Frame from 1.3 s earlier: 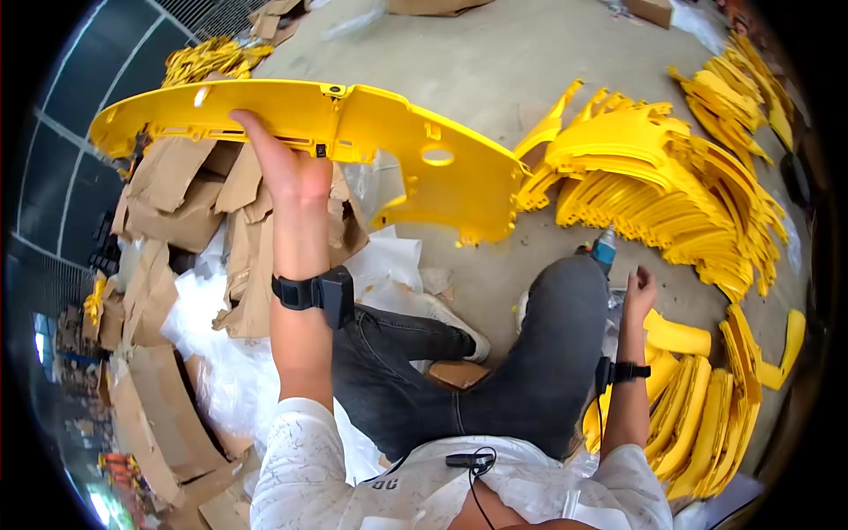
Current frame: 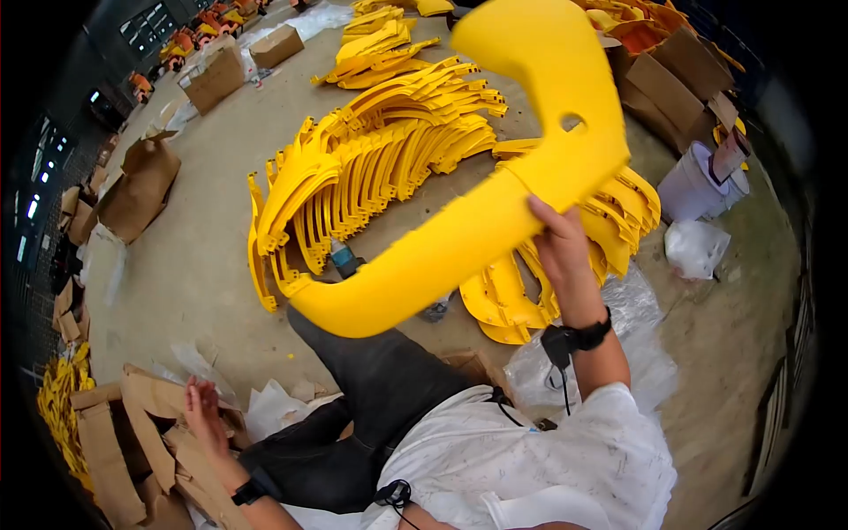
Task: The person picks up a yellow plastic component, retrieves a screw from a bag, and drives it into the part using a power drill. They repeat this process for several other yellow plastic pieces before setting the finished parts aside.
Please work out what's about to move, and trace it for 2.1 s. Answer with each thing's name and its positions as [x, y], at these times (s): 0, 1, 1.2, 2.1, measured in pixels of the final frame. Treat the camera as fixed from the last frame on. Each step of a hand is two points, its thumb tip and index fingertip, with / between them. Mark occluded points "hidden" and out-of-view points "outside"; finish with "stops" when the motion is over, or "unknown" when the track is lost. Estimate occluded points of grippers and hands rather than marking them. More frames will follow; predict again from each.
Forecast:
long curved yellow plastic part: [510, 199] [558, 46] [526, 66] hidden
left hand: [190, 386]/[193, 374] [200, 356]/[205, 357] [220, 378]/[223, 380] [294, 289]/[297, 280]
right hand: [536, 196]/[537, 170] [595, 60]/[596, 73] [567, 121]/[562, 128] [412, 226]/[413, 225]

